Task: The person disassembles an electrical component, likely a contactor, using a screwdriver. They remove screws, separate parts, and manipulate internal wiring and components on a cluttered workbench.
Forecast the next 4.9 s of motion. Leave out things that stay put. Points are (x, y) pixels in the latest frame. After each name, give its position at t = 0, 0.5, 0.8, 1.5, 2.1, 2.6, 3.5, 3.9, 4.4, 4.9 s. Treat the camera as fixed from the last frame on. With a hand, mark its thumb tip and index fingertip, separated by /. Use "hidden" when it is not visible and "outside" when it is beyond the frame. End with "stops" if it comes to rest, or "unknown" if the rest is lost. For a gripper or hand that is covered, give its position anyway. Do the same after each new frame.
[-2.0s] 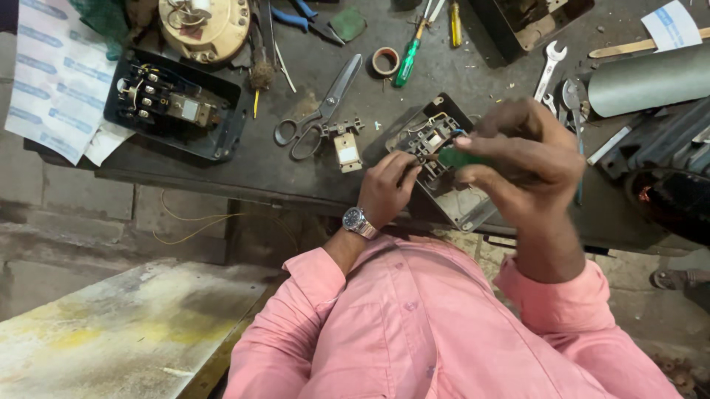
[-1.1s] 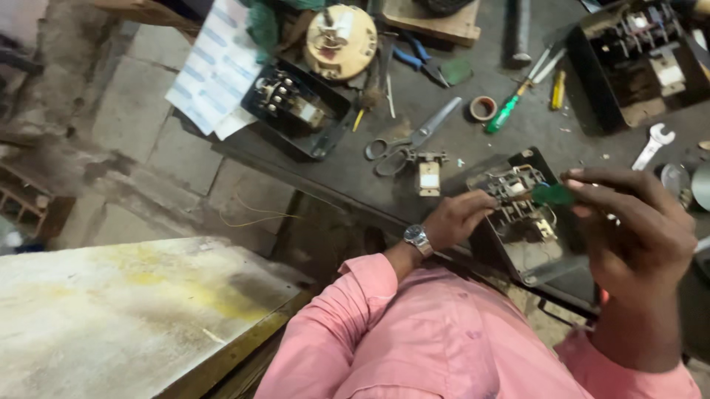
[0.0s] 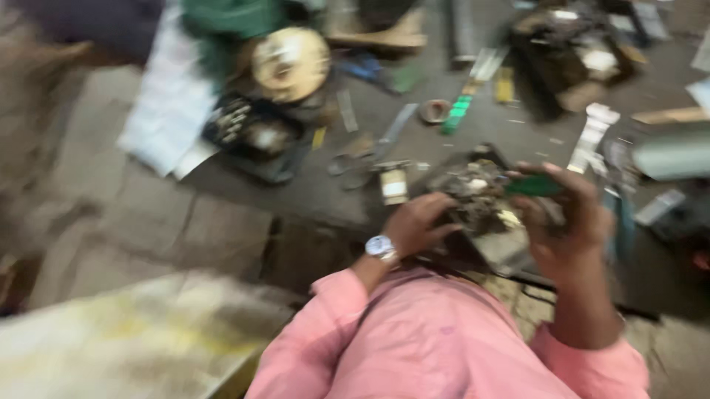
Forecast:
large green-handled screwdriver: (530, 186) (587, 240) (584, 236) (533, 222) (549, 206) (566, 225) (498, 193) (502, 199) (487, 200) (462, 203)
grey contactor block with wires: (475, 185) (475, 185) (475, 185) (475, 185) (452, 217) (457, 220) (444, 214) stops
black metal starter box: (488, 211) (553, 245) (553, 245) (482, 237) (472, 235) (480, 230) (468, 227) stops
left hand: (456, 228)/(451, 206) (454, 257)/(450, 247) (454, 252)/(449, 246) (430, 235)/(437, 218) (427, 237)/(426, 212) (442, 232)/(434, 200) (444, 222)/(418, 191) stops
right hand: (515, 200)/(542, 169) (557, 244)/(609, 226) (556, 242)/(605, 222) (518, 232)/(564, 208) (541, 216)/(578, 195) (556, 226)/(617, 221) (503, 201)/(511, 183) (503, 207)/(513, 198) (496, 205)/(492, 193) (513, 188)/(500, 206)

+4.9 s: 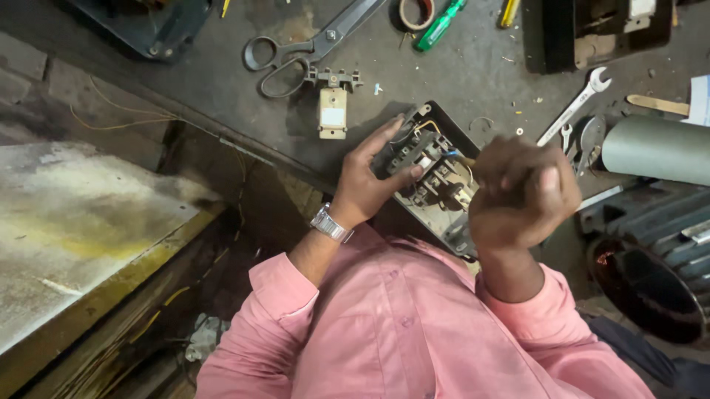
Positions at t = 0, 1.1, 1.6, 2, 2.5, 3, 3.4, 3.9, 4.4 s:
large green-handled screwdriver: (475, 165) hidden hidden hidden hidden (502, 193) (500, 188) (506, 190) (505, 192)
left hand: (419, 169)/(399, 119) (522, 229)/(520, 148) (568, 225)/(581, 196) (582, 214)/(584, 164) (428, 184)/(428, 145) (425, 185)/(400, 138) (423, 184)/(400, 139) (421, 183)/(399, 137) (419, 188)/(400, 138)
right hand: (557, 173)/(514, 184) (543, 171)/(509, 174) (511, 166)/(485, 162) (505, 174)/(482, 169) (531, 174)/(509, 185) (506, 203)/(519, 176) (500, 199)/(531, 171) (513, 197)/(536, 167) (512, 205)/(532, 176)

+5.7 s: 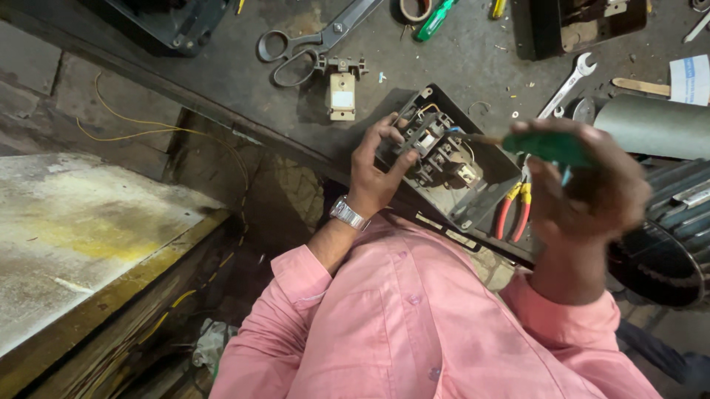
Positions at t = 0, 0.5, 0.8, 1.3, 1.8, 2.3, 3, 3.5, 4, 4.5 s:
large green-handled screwdriver: (535, 144) (514, 137) (511, 136) (501, 142) (473, 148) hidden hidden hidden hidden hidden
grey contactor block with wires: (425, 135) (427, 135) (428, 136) (428, 138) (428, 139) (442, 146) (442, 146) (442, 146) (442, 146) (433, 160)
black metal starter box: (449, 162) (451, 159) (452, 159) (452, 160) (451, 163) (456, 172) (456, 172) (456, 172) (456, 172) (436, 187)
left hand: (414, 151)/(398, 138) (418, 151)/(401, 137) (418, 152)/(401, 138) (420, 154)/(403, 136) (421, 156)/(403, 138) (465, 169)/(445, 113) (569, 165)/(591, 140) (591, 164)/(581, 98) (421, 175)/(418, 171) (423, 174)/(405, 133)
right hand: (528, 145)/(576, 122) (514, 140)/(555, 111) (513, 136)/(546, 112) (487, 142)/(524, 119) (531, 152)/(511, 158) (551, 129)/(513, 154) (458, 176)/(446, 168) (499, 165)/(484, 152) (508, 159)/(495, 167) (498, 196)/(512, 167)

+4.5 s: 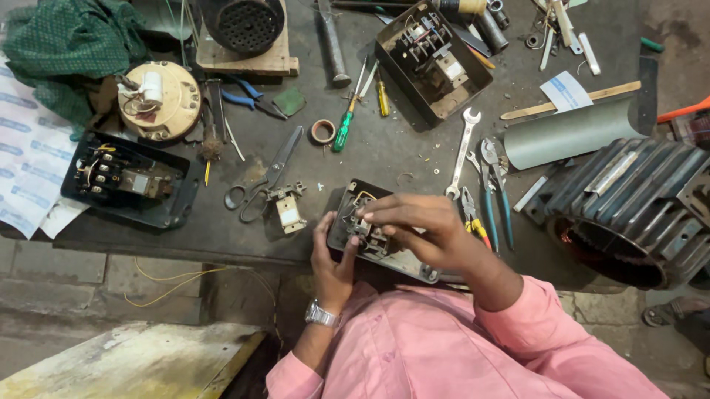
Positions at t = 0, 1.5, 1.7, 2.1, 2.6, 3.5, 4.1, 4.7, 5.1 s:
large green-handled screwdriver: hidden (368, 204) (366, 203) (372, 207) (368, 208) (355, 215) (362, 219) (346, 226) hidden
grey contactor block with wires: (359, 222) (353, 211) (354, 211) (352, 208) stops
black metal starter box: (388, 236) (387, 219) (388, 218) (386, 214) (382, 213) (380, 215) (377, 216) (375, 215) (365, 211)
left hand: (356, 236)/(331, 212) (354, 225)/(324, 202) (354, 227)/(324, 201) (352, 228)/(319, 201) (347, 228)/(315, 206) (349, 229)/(319, 207) (348, 229)/(318, 207) (347, 228)/(320, 206) (346, 232)/(314, 207)
right hand: (382, 235)/(370, 213) (383, 206)/(374, 189) (384, 207)/(368, 183) (376, 208)/(374, 186) (378, 205)/(368, 187) (362, 212)/(348, 195) (367, 214)/(358, 199) (362, 231)/(356, 214) (377, 206)/(381, 224)

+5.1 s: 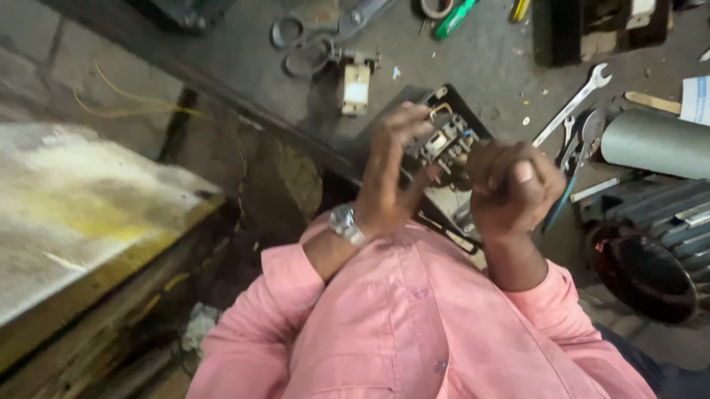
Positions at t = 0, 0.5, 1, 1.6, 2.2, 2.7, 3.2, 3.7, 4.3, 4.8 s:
large green-handled screwdriver: hidden hidden hidden (486, 184) (489, 192) (484, 192) (485, 181) (484, 168) (488, 180) (487, 179)
left hand: (445, 171)/(430, 123) (555, 204)/(572, 174) (563, 174)/(559, 133) (428, 170)/(413, 131) (429, 174)/(409, 126) (426, 171)/(409, 126) (424, 166)/(407, 123) (427, 163)/(407, 119) stops
right hand: (527, 170)/(496, 187) (491, 170)/(477, 178) (495, 166)/(479, 166) (508, 193)/(495, 180) (490, 200)/(507, 177) (494, 200)/(507, 180) (506, 198)/(512, 172) (501, 184)/(518, 159) (505, 184)/(532, 174) (500, 180)/(525, 167)

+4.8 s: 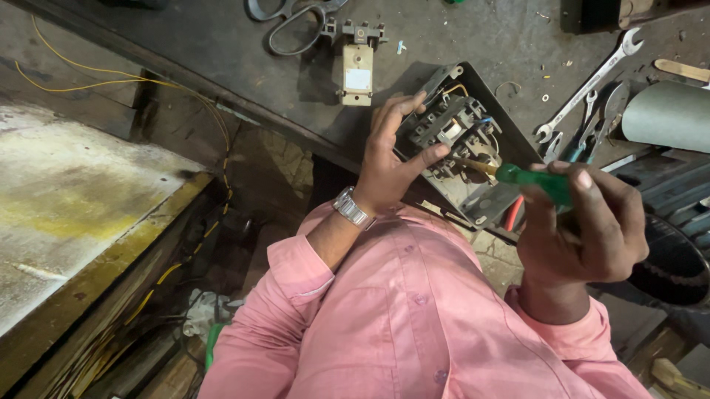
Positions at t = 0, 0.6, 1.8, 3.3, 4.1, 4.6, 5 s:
large green-handled screwdriver: (526, 180) (499, 183) hidden hidden (534, 201) (558, 218) (562, 219)
grey contactor block with wires: (449, 127) (447, 127) (436, 141) (436, 141) (440, 147) (440, 146) (448, 129)
black metal starter box: (466, 150) (463, 150) (452, 160) (452, 160) (472, 178) (497, 180) (566, 196)
left hand: (447, 150)/(423, 95) (444, 151)/(422, 97) (488, 185)/(484, 110) (473, 208)/(473, 162) (435, 186)/(506, 128) (433, 164)/(521, 124) (458, 174)/(531, 89)
right hand: (538, 178)/(579, 170) (525, 220)/(503, 189) (524, 181)/(490, 188) (516, 261)/(513, 243) (540, 242)/(560, 214) (547, 244)/(590, 219) (551, 241)/(596, 219)

